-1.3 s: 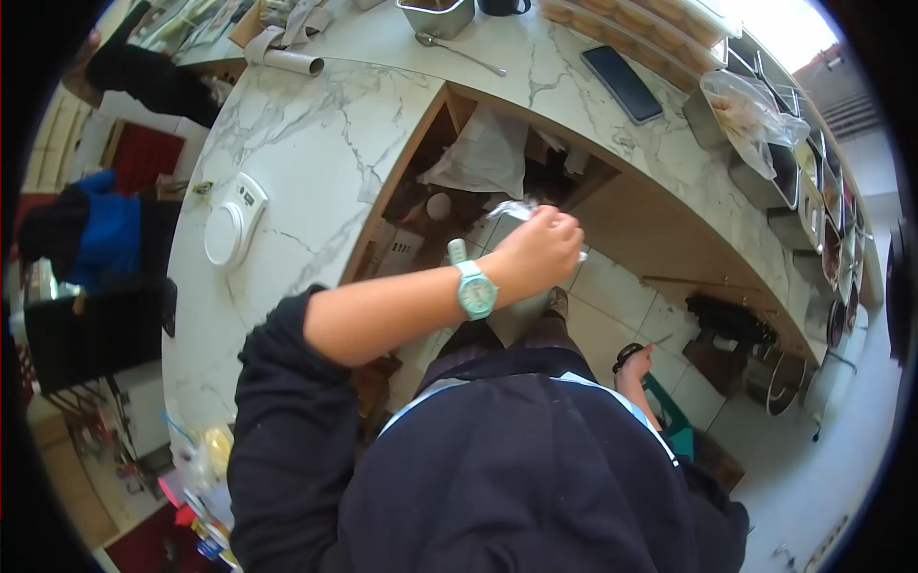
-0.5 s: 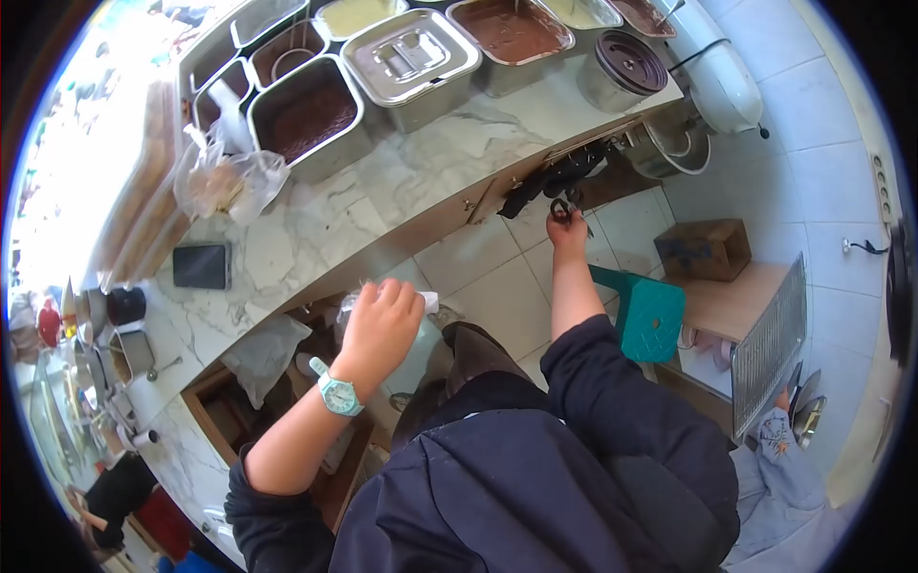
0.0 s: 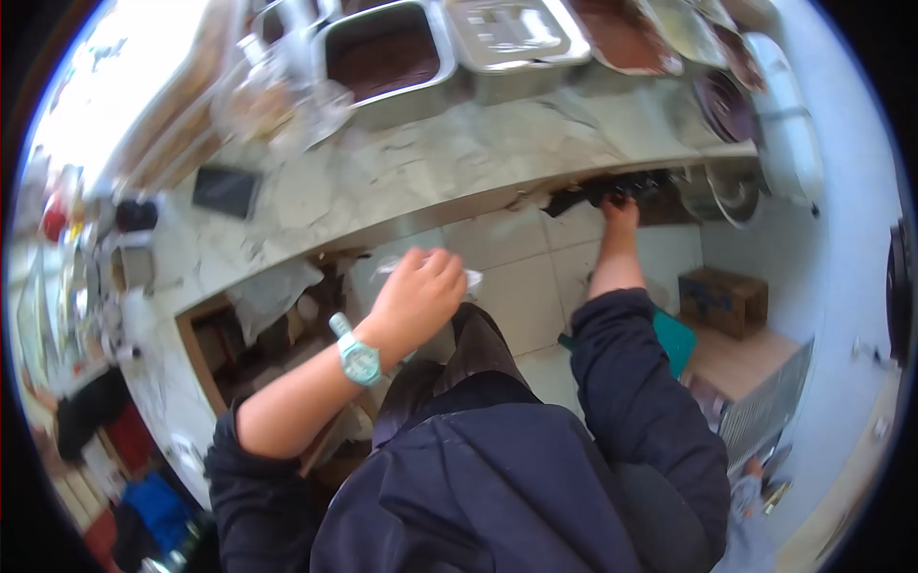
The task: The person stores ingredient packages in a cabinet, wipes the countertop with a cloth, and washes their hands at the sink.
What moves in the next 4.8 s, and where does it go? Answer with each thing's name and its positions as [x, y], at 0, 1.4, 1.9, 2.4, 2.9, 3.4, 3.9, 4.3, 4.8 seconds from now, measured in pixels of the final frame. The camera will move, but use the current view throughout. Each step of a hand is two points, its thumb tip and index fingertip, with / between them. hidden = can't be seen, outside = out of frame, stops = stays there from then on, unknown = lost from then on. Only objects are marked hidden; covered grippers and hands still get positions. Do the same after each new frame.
white wipe with orange patch: [427, 274] [206, 448] [159, 390] [190, 462] [172, 457] [190, 484] [164, 460] [162, 439] [233, 492]
white digital kitchen scale: [193, 466] [193, 466] [192, 464] [190, 461] [191, 462] [193, 472] [194, 468] [196, 468] [288, 545]
left hand: [445, 290]/[448, 282] [208, 460]/[207, 444] [201, 477]/[184, 484] [196, 469]/[179, 479] [196, 468]/[180, 479] [203, 482]/[195, 496] [203, 482]/[203, 495] [193, 485]/[206, 491] outside/[295, 564]
right hand: [626, 190]/[625, 186] [213, 438]/[199, 437] [169, 396]/[159, 391] [185, 453]/[186, 460] [175, 448]/[174, 454] [191, 477]/[191, 481] [174, 458]/[172, 462] [165, 436]/[162, 435] [229, 485]/[229, 487]

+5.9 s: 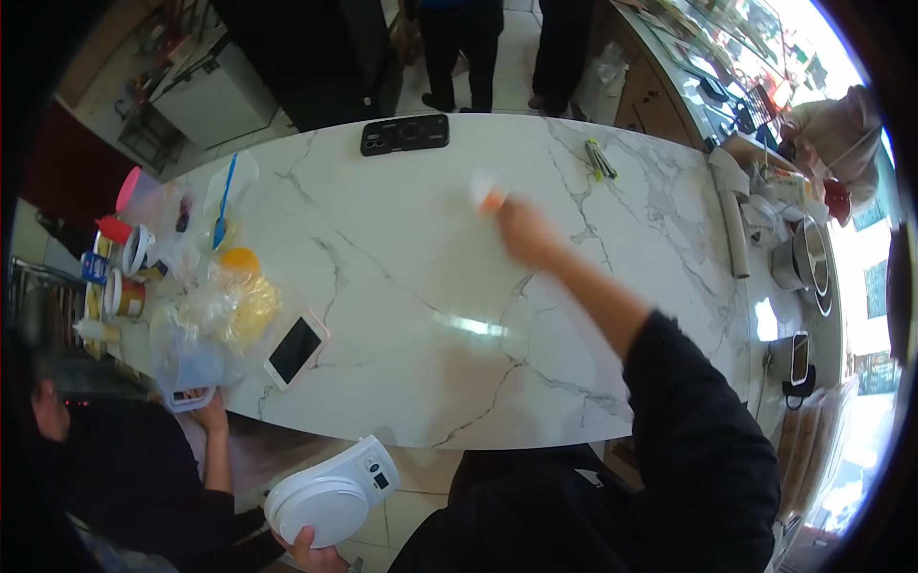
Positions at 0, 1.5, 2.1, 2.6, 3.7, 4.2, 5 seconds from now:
white wipe with orange patch: [489, 199] [691, 277] [706, 402] [619, 344] [371, 300] [298, 160] [339, 141]
white digital kitchen scale: [331, 497] [297, 470] [254, 394] [295, 377] [243, 336] [241, 330] [238, 342]
left hand: [307, 529]/[276, 495] [268, 505]/[245, 476] [209, 418]/[203, 387] [244, 400]/[231, 363] [205, 366]/[189, 335] [204, 354]/[191, 334] [203, 368]/[186, 348]
right hand: [499, 229]/[493, 219] [669, 293]/[670, 282] [680, 410]/[693, 393] [607, 376]/[612, 365] [381, 326]/[364, 306] [305, 183]/[300, 175] [329, 166]/[338, 146]

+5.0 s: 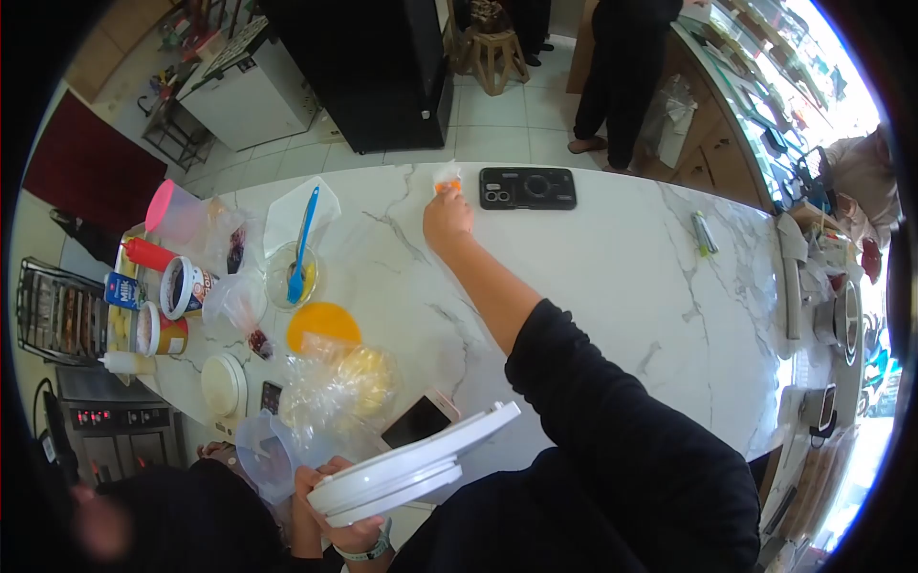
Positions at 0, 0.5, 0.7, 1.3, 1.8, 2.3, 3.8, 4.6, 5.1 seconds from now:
white wipe with orange patch: [448, 183] [641, 214] [643, 214] [762, 421] [729, 292] [776, 344] [792, 424] [795, 406] [789, 437]
white digital kitchen scale: [406, 468] [411, 465] [423, 462] [465, 402] [561, 402] [627, 403] [581, 448] [609, 439] [616, 441]
left hand: [377, 509]/[321, 471] [383, 522]/[323, 451] [403, 514]/[341, 443] [434, 452]/[422, 390] [577, 436]/[546, 383] [663, 420]/[639, 385] [596, 476]/[582, 450] [627, 463]/[606, 443] [641, 472]/[607, 450]
right hand: [436, 212]/[445, 188] [630, 239]/[637, 220] [630, 243]/[639, 221] [744, 432]/[753, 420] [723, 319]/[731, 295] [768, 356]/[777, 343] [778, 432]/[781, 427] [786, 426]/[795, 408] [781, 454]/[787, 441]

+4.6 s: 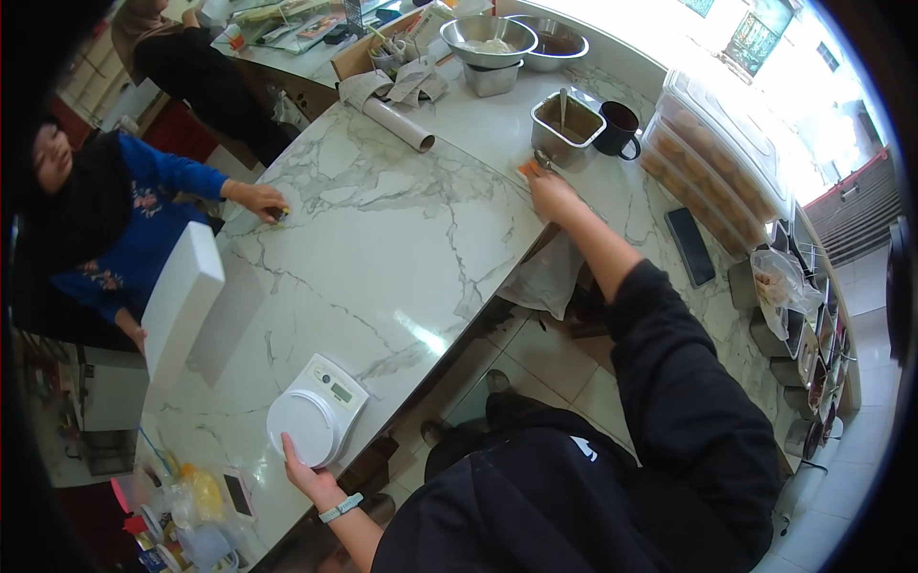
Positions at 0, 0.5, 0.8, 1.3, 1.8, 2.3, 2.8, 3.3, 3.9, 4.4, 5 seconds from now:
white wipe with orange patch: [528, 169] [565, 195] [531, 199] [510, 192] [663, 229] [731, 325] [702, 247] [653, 239] [688, 227] [764, 388] [788, 424]
blue smartphone: [690, 245] [690, 245] [690, 245] [690, 245] [690, 245] [690, 245] [649, 242] [514, 278] [530, 222] [618, 235] [690, 259]
long metal spoon: [556, 170] [583, 167] stops
left hand: [283, 433]/[288, 426] [313, 428]/[276, 433] [320, 426]/[278, 432] [320, 424]/[280, 428] [326, 371]/[285, 379] [680, 256]/[698, 236] [645, 263]/[665, 224] [512, 310]/[509, 248] [525, 245]/[534, 192] [616, 252]/[631, 208] [690, 269]/[710, 243]
right hand: [544, 194]/[533, 169] [580, 217]/[573, 199] [548, 224]/[544, 217] [521, 221]/[514, 206] [650, 248]/[650, 238] [720, 337]/[727, 323] [688, 262]/[693, 250] [659, 261]/[659, 254] [673, 240]/[673, 234] [748, 385]/[748, 387] [777, 424]/[784, 422]

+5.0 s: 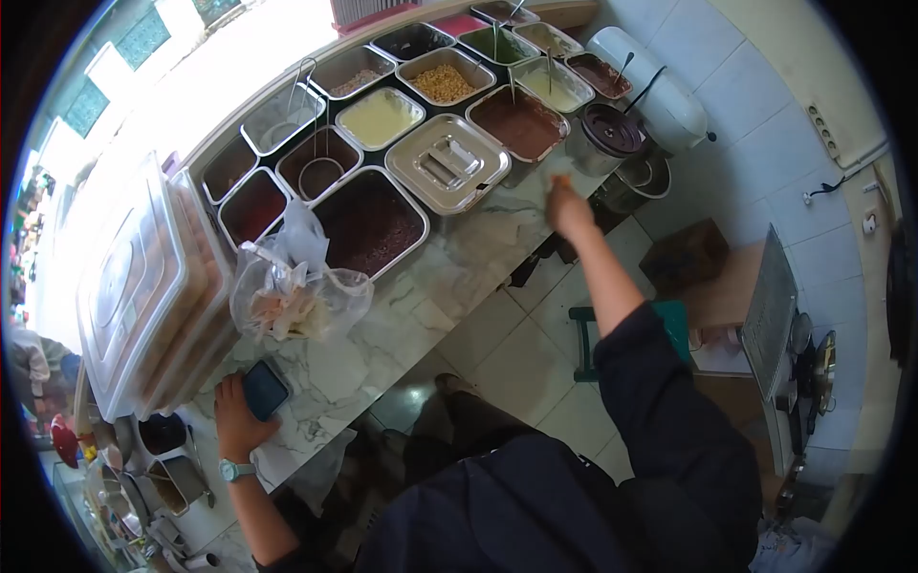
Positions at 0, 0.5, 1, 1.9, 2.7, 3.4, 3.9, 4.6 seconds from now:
white wipe with orange patch: [559, 179] [556, 255] [291, 558] [418, 499] [424, 488] [294, 497] [289, 477] [312, 492]
left hand: [269, 417]/[240, 372] [313, 483]/[281, 465] outside [497, 563]/[492, 567] [512, 537]/[511, 538] [499, 552]/[496, 551] [456, 546]/[454, 545] [345, 494]/[336, 490]
right hand: [548, 204]/[551, 186] [544, 272]/[551, 266] [252, 551]/[240, 550] [413, 498]/[409, 497] [416, 486]/[413, 490] [291, 487]/[281, 493] [292, 476]/[283, 476] [302, 486]/[294, 490]

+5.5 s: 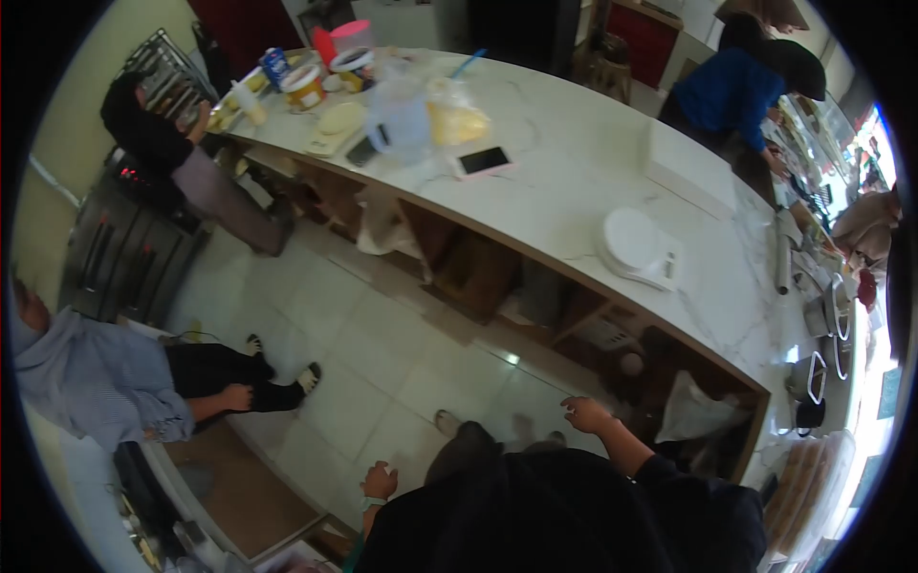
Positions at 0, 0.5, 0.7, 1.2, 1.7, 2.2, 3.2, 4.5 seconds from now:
left hand: [398, 468]/[386, 460] [233, 373]/[229, 367] [234, 425]/[230, 415] [240, 407]/[242, 413] [184, 311]/[188, 315] [156, 301]/[159, 305] [175, 197]/[175, 201] [255, 98]/[254, 101]
right hand: [569, 413]/[566, 400] [453, 327]/[453, 320] [404, 290]/[406, 286] [282, 235]/[284, 235] [221, 233]/[225, 233] [205, 236]/[209, 237] [235, 145]/[240, 139] [288, 70]/[295, 68]

